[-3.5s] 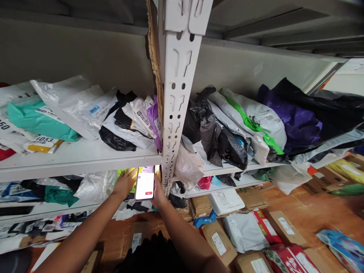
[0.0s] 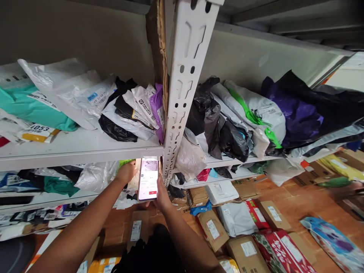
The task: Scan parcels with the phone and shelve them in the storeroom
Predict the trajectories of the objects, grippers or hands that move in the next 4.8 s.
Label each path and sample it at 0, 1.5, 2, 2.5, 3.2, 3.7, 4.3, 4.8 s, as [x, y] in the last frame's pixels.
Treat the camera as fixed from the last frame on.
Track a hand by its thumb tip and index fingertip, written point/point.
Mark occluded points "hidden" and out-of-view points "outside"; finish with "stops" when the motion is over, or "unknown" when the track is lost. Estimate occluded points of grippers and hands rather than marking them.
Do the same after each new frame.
smartphone: [148, 179] [162, 215] [155, 206] outside hidden hidden hidden hidden
cream plastic parcel: [134, 180] hidden [152, 172] stops
right hand: [157, 177]/[150, 171] [170, 237]/[159, 207] [164, 213]/[154, 194] outside unknown

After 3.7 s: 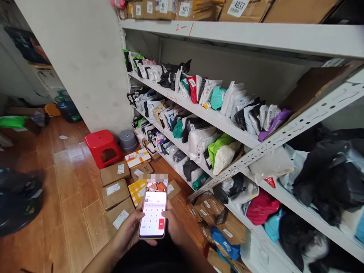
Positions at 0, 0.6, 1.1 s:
left hand: [146, 213]/[145, 194] [145, 222]/[149, 194] [138, 220]/[148, 194]
right hand: [161, 212]/[156, 197] [162, 220]/[157, 200] [155, 205]/[152, 202]

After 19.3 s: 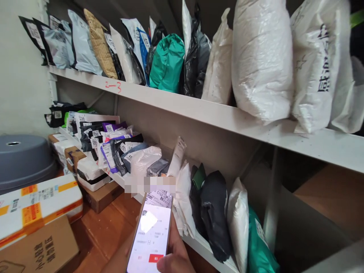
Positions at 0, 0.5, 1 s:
smartphone: [151, 231] [175, 195] [192, 169]
right hand: [157, 269]/[160, 207] [185, 194]/[178, 177] [209, 170]/[195, 161]

